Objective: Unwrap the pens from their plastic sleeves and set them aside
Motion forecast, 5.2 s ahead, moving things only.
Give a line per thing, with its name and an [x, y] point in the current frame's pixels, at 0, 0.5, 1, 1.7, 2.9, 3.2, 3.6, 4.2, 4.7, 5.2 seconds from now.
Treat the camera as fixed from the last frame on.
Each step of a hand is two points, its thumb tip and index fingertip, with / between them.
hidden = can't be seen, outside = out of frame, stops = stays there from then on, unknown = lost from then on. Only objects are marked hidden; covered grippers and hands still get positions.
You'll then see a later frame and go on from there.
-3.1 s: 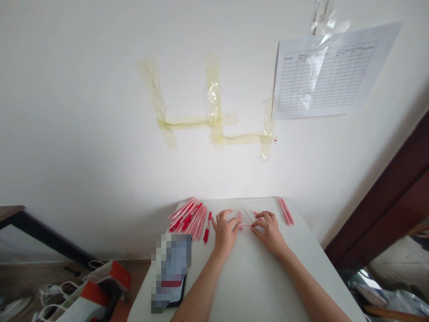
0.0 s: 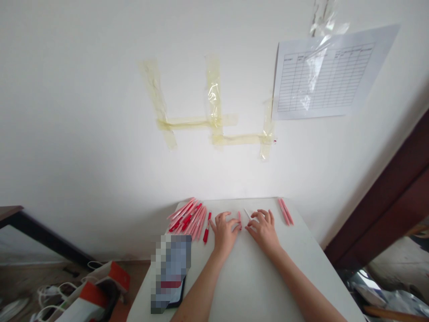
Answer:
white pen refill tube: [247, 214] [247, 214] [247, 214] [249, 216] [247, 216] [247, 213] [244, 219] [244, 222] stops
left hand: [238, 226]/[240, 223] [240, 228]/[241, 224] [242, 230]/[244, 225] [246, 217]/[249, 213] [244, 213]/[247, 216] [236, 212]/[240, 214] [236, 221]/[237, 222] [238, 224]/[239, 224] stops
right hand: [248, 225]/[249, 226] [263, 220]/[261, 219] [259, 223]/[257, 221] [259, 222]/[258, 223] [261, 219]/[259, 219] [263, 217]/[261, 217] [263, 217]/[260, 217] stops

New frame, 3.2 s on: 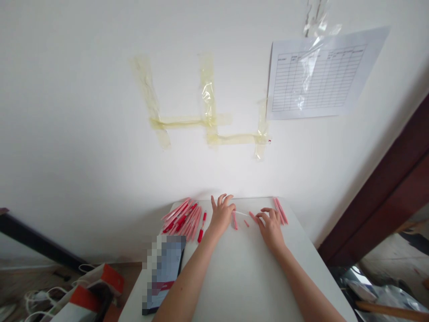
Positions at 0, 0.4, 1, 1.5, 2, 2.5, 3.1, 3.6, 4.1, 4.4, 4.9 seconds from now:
white pen refill tube: [241, 213] [239, 219] [239, 221] [238, 221] [240, 223] [241, 222] [236, 218] [235, 217] [237, 220] [236, 223] [234, 225]
pink pen rear barrel: [253, 216] [253, 216] [253, 216] [253, 216] [253, 216] [253, 216] [253, 217] [253, 216] [251, 218] [247, 222] [243, 226]
left hand: [231, 211]/[236, 213] [231, 221]/[232, 222] [233, 224]/[234, 224] [232, 224]/[233, 225] [233, 225]/[234, 225] [233, 224]/[235, 225] [228, 221]/[229, 221] [227, 221]/[228, 221] [229, 222]/[230, 222] [232, 224]/[233, 224] [234, 225]/[235, 225]
right hand: [258, 216]/[256, 216] [257, 217]/[255, 216] [255, 218]/[254, 217] [255, 218]/[254, 217] [255, 218]/[253, 218] [255, 219]/[252, 217] [257, 219]/[258, 220] [260, 216]/[258, 215] [257, 218]/[255, 216] [254, 221]/[251, 219] [249, 226]/[248, 225]

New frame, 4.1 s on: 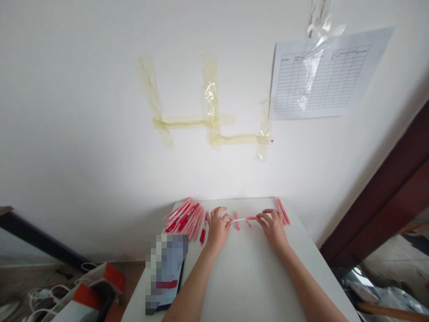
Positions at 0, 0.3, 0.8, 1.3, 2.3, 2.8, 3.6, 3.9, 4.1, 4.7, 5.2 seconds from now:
white pen refill tube: [239, 220] [238, 223] [236, 225] [239, 216] [254, 208] stops
pink pen rear barrel: [253, 218] [249, 222] [245, 226] [248, 220] [259, 218] [259, 216] hidden hidden hidden hidden hidden
left hand: [231, 222]/[232, 222] [234, 224]/[235, 224] [236, 225]/[237, 225] [234, 223]/[236, 214] [234, 222]/[237, 219] [236, 226]/[240, 221] [242, 226]/[243, 228] [240, 227]/[244, 226] [238, 225]/[241, 224] stops
right hand: [259, 218]/[257, 216] [256, 221]/[253, 219] [251, 226]/[250, 225] [255, 222]/[254, 222] [261, 220]/[265, 224] [260, 220]/[264, 220] [251, 223]/[251, 224] [254, 222]/[253, 221] [254, 222]/[252, 221] [251, 224]/[249, 223] [250, 226]/[249, 225]

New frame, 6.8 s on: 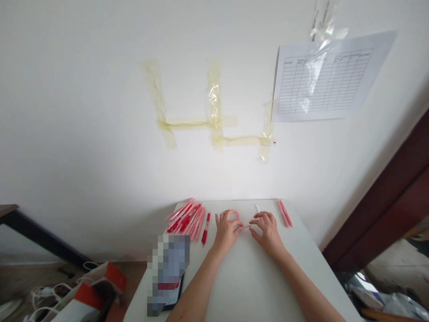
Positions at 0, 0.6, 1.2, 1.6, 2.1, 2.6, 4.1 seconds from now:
white pen refill tube: [257, 208] [257, 208] [257, 208] [257, 208] [257, 208] [257, 208] [246, 214]
left hand: [242, 229]/[243, 227] [244, 229]/[244, 228] [236, 227]/[243, 220] [236, 228]/[241, 227] [243, 226]/[242, 225] [244, 228]/[244, 226] [235, 221]/[235, 219]
right hand: [252, 227]/[250, 224] [250, 229]/[247, 226] [253, 227]/[251, 226] [256, 224]/[254, 225] [255, 226]/[253, 224] [253, 226]/[248, 223] [263, 220]/[262, 218]

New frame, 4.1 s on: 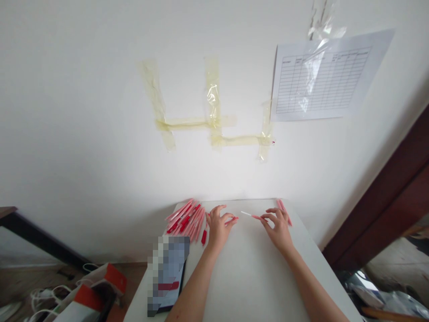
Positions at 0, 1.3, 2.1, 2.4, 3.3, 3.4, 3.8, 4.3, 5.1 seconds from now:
pink pen rear barrel: [257, 217] [249, 224] stops
pink pen front barrel: [233, 220] [237, 225] stops
left hand: [235, 221]/[234, 219] [240, 229]/[239, 226] stops
right hand: [263, 219]/[262, 218] [256, 225]/[253, 223] [253, 226]/[252, 223] [254, 224]/[254, 229] [254, 225]/[254, 230] [253, 227]/[254, 227] [252, 227]/[253, 228] [252, 227]/[252, 226] [254, 224]/[254, 232]

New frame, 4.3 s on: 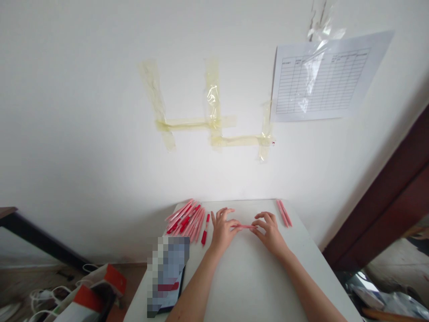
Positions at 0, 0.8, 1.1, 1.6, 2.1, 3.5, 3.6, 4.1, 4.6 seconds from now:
pink pen rear barrel: [251, 227] [251, 227] [250, 227] [250, 226] [252, 224] [251, 221] [259, 222] [266, 229] [264, 231]
pink pen front barrel: [238, 226] [239, 227] [238, 227] [238, 228] [238, 225] [241, 221] [252, 216] [276, 215] [276, 217]
left hand: [241, 229]/[240, 226] [241, 230]/[241, 227] [240, 230]/[240, 227] [241, 230]/[240, 227] [240, 230]/[240, 223] [237, 224]/[236, 216] [235, 223]/[235, 215] [238, 230]/[239, 222] [238, 230]/[239, 224]
right hand: [252, 228]/[252, 227] [254, 225]/[254, 232] [253, 227]/[253, 228] [254, 225]/[252, 225] [254, 224]/[253, 223] [255, 224]/[248, 221] [257, 221]/[252, 217] [275, 211]/[270, 212] [283, 208]/[275, 223]

